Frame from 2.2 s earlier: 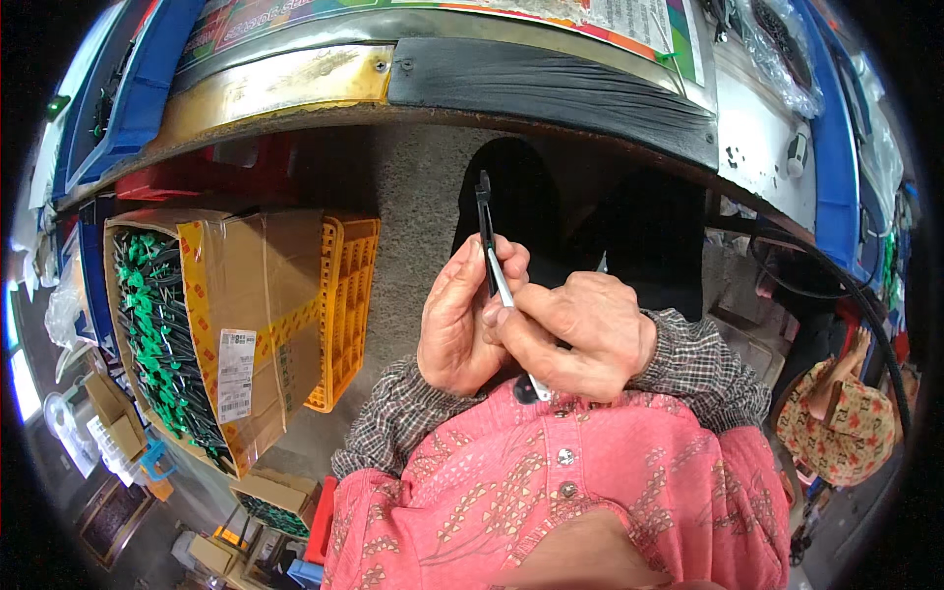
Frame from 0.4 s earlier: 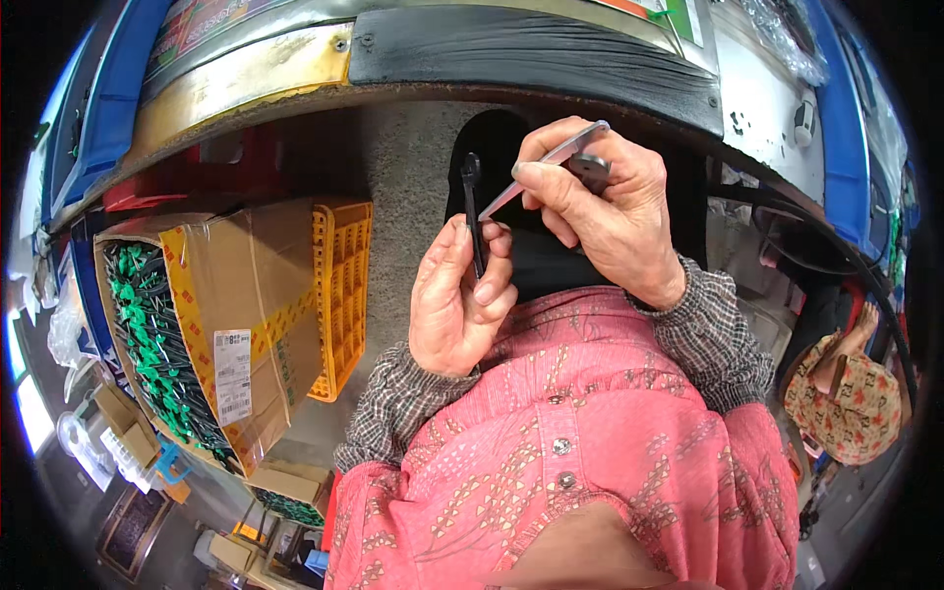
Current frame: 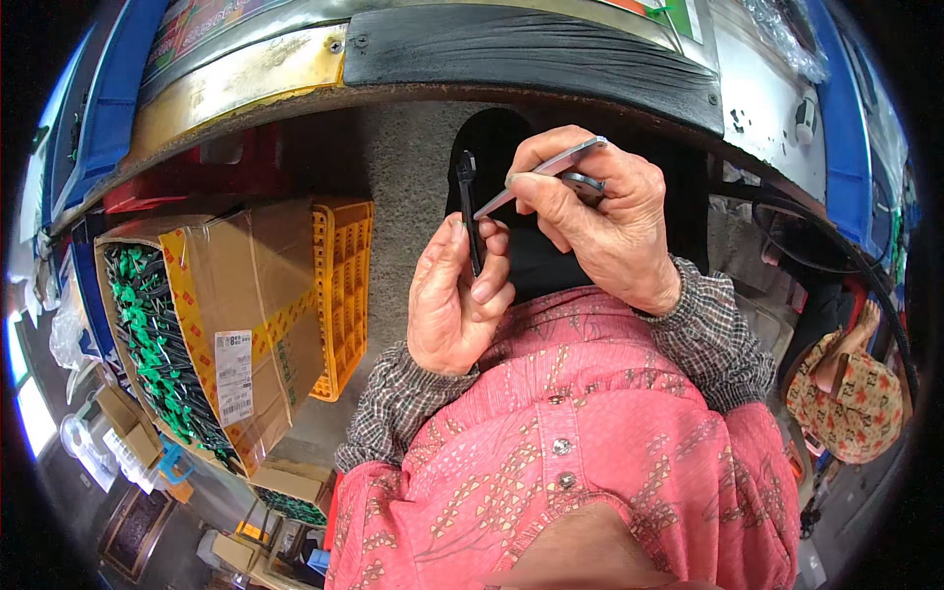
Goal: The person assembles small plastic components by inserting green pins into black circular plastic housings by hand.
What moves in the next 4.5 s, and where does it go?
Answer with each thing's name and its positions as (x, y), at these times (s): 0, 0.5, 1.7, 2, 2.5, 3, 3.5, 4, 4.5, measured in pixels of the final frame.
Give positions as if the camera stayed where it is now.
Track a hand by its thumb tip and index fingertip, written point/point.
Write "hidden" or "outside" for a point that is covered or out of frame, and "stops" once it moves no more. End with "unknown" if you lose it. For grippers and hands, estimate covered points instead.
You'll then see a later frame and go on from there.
black plastic arm with round end: (470, 218) (468, 222) (463, 218) (467, 220) (470, 218) (477, 218) (473, 223) (467, 214) (439, 219)
black plastic arm with round end: (583, 184) (568, 208) (619, 279) (582, 287) (575, 249) (687, 252) (703, 18) (681, 26) (649, 225)
slim silver metal tool: (540, 174) (532, 190) (580, 234) (545, 250) (538, 224) (666, 188) outside outside (722, 26)
metal pin with green wheel: (662, 13) (662, 13) (662, 13) (662, 13) (662, 13) (662, 13) (662, 13) (662, 4) (600, 178)
left hand: (450, 226)/(477, 229) (449, 229)/(471, 228) (445, 226)/(473, 227) (446, 229)/(477, 228) (445, 226)/(471, 227) (458, 225)/(485, 228) (454, 234)/(477, 222) (463, 234)/(478, 216) (486, 231)/(477, 182)
right hand: (521, 184)/(521, 179) (513, 215)/(510, 195) (542, 247)/(546, 215) (526, 263)/(522, 234) (522, 241)/(518, 217) (628, 174)/(648, 162) (722, 21)/(726, 22) (656, 28)/(680, 6) (607, 206)/(608, 158)

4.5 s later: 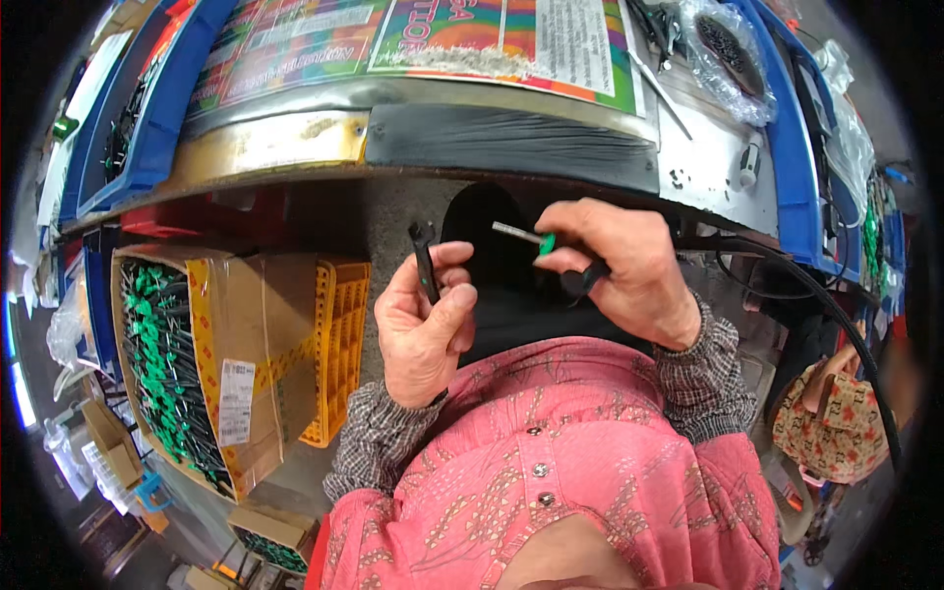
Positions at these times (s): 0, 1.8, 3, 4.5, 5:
black plastic arm with round end: (428, 276) hidden (466, 290) (406, 325) (408, 326)
black plastic arm with round end: (588, 276) (579, 274) (550, 296) (491, 343) (488, 347)
metal pin with green wheel: (546, 242) (514, 287) (515, 303) (460, 333) (458, 333)
right hand: (558, 264)/(551, 226) (538, 284)/(545, 283) (515, 322)/(517, 302) (459, 352)/(463, 323) (459, 349)/(461, 323)

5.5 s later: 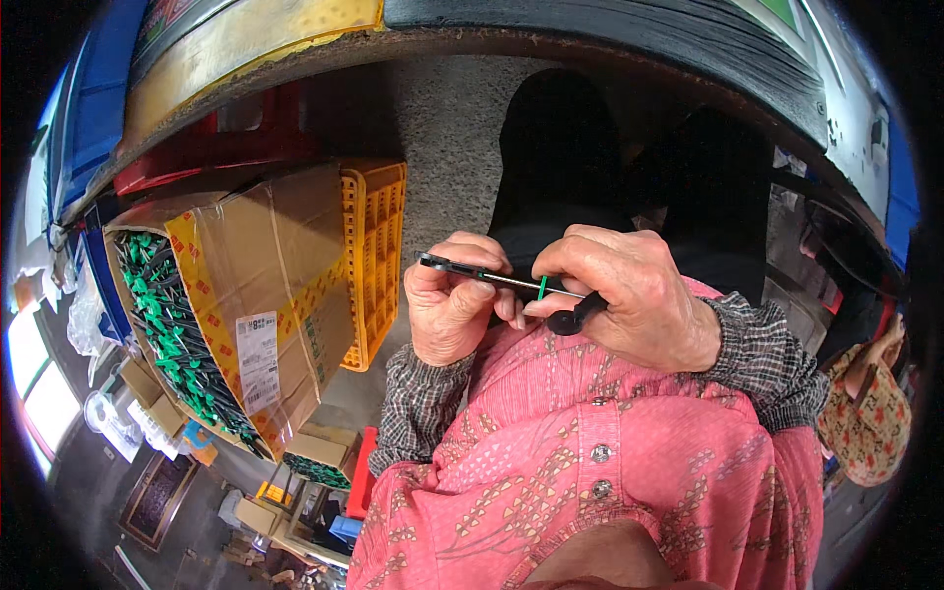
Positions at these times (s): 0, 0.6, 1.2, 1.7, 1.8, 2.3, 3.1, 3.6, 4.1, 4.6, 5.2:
black plastic arm with round end: (472, 271) (477, 273) (494, 263) (497, 265) (498, 263) (501, 266) (496, 260) (493, 254) (500, 253) (522, 253) (582, 244)
black plastic arm with round end: (581, 311) (582, 281) (563, 311) (565, 288) (565, 289) (560, 301) (575, 266) (576, 262) (577, 261) (630, 242) (670, 214)
metal pin with green wheel: (541, 288) (540, 276) (543, 281) (546, 273) (547, 273) (544, 282) (537, 269) (536, 260) (541, 257) (571, 252) (618, 241)
left hand: (485, 291)/(488, 262) (488, 277)/(488, 257) (497, 280)/(495, 266) (498, 275)/(494, 259) (500, 276)/(497, 263) (506, 286)/(496, 276) (500, 278)/(490, 272) (499, 274)/(489, 267) (505, 273)/(493, 265) (530, 268)/(519, 255) (582, 269)/(568, 246)
right hand: (540, 306)/(550, 279) (538, 305)/(556, 282) (561, 291)/(570, 276) (563, 288)/(561, 263) (564, 286)/(562, 263) (565, 283)/(550, 263) (551, 287)/(550, 253) (548, 281)/(542, 241) (552, 276)/(544, 242) (591, 257)/(593, 245) (628, 239)/(627, 240)

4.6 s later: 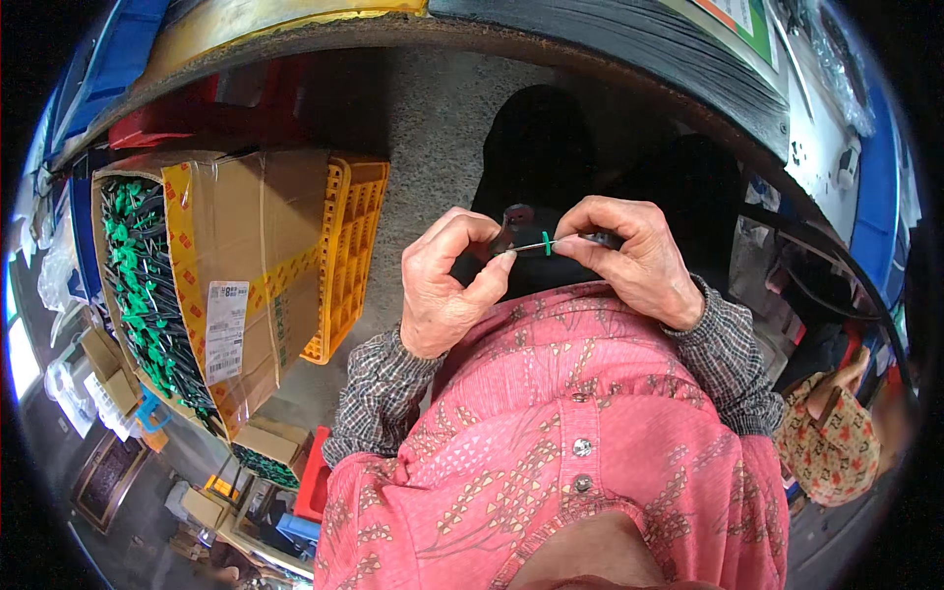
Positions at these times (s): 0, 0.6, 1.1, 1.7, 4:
black plastic arm with round end: (500, 240) (558, 236) (570, 231) (545, 215) (459, 252)
black plastic arm with round end: (602, 239) (640, 218) (636, 212) (622, 244) (555, 280)
metal pin with green wheel: (546, 243) (590, 239) (592, 237) (578, 239) (528, 271)
left hand: (506, 256)/(497, 242) (555, 259)/(545, 237) (561, 248)/(552, 230) (538, 236)/(538, 216) (472, 268)/(475, 246)
right hand: (565, 250)/(567, 240) (600, 238)/(598, 240) (600, 235)/(597, 230) (590, 253)/(578, 227) (524, 303)/(535, 268)

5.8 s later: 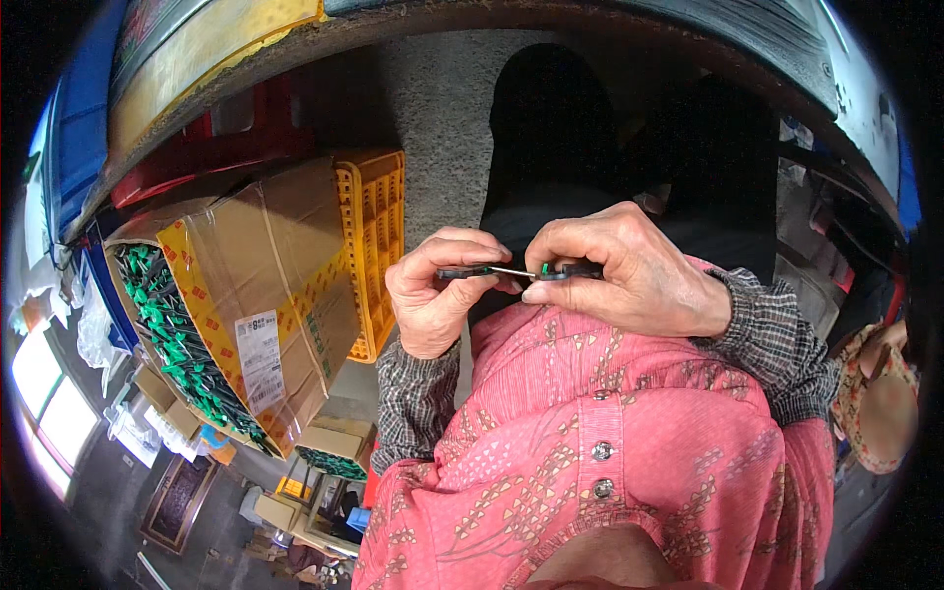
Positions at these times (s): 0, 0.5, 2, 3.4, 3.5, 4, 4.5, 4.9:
black plastic arm with round end: (472, 271) (486, 261) (494, 251) (580, 243) (595, 244) (614, 224) (612, 227) (613, 232)
black plastic arm with round end: (577, 270) (549, 287) (559, 259) (648, 223) (659, 221) (655, 190) (661, 192) (664, 195)
metal pin with green wheel: (543, 271) (546, 274) (541, 259) (609, 240) (621, 240) (624, 214) stops
left hand: (489, 274)/(488, 256) (494, 271)/(495, 256) (506, 268)/(496, 257) (582, 263)/(567, 244) (596, 264)/(587, 242) (611, 243)/(600, 216) (607, 241)/(593, 220) (610, 247)/(596, 227)
right hand: (540, 301)/(542, 274) (568, 289)/(548, 264) (545, 282)/(549, 247) (608, 263)/(603, 230) (616, 260)/(609, 227) (621, 240)/(612, 212) (624, 239)/(619, 208) (629, 240)/(623, 212)

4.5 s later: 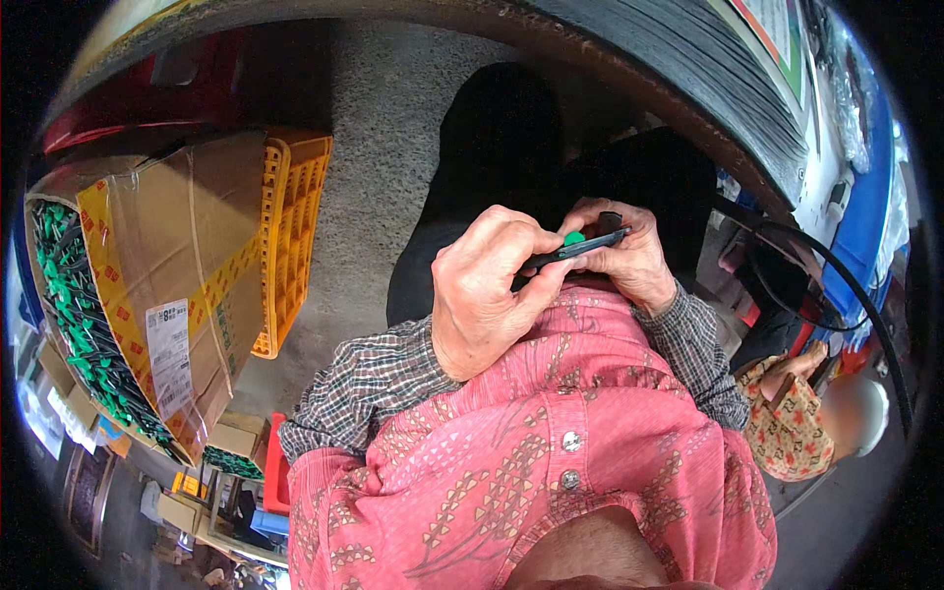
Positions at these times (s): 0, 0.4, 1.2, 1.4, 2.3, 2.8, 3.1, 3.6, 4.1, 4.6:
black plastic arm with round end: (568, 251) (568, 256) (561, 249) (560, 248) (565, 250) (545, 248) (535, 265) (540, 266) (507, 268) (506, 264)
black plastic arm with round end: (609, 223) (613, 227) (608, 225) (609, 225) (626, 222) (623, 234) (603, 257) (606, 259) (575, 225) (603, 219)
metal pin with green wheel: (574, 239) (577, 242) (576, 238) (577, 236) (578, 239) (570, 243) (553, 259) (558, 266) (529, 251) (544, 261)
left hand: (560, 262)/(552, 242) (562, 268)/(554, 249) (557, 259)/(550, 242) (558, 259)/(547, 241) (556, 262)/(546, 245) (549, 268)/(546, 221) (557, 276)/(561, 235) (559, 279)/(562, 256) (539, 271)/(535, 250) (542, 271)/(541, 249)
right hand: (567, 261)/(566, 231) (573, 262)/(569, 236) (575, 250)/(565, 237) (576, 247)/(565, 234) (585, 244)/(580, 240) (580, 245)/(574, 239) (571, 262)/(567, 253) (571, 271)/(570, 258) (584, 245)/(574, 235) (608, 239)/(607, 209)

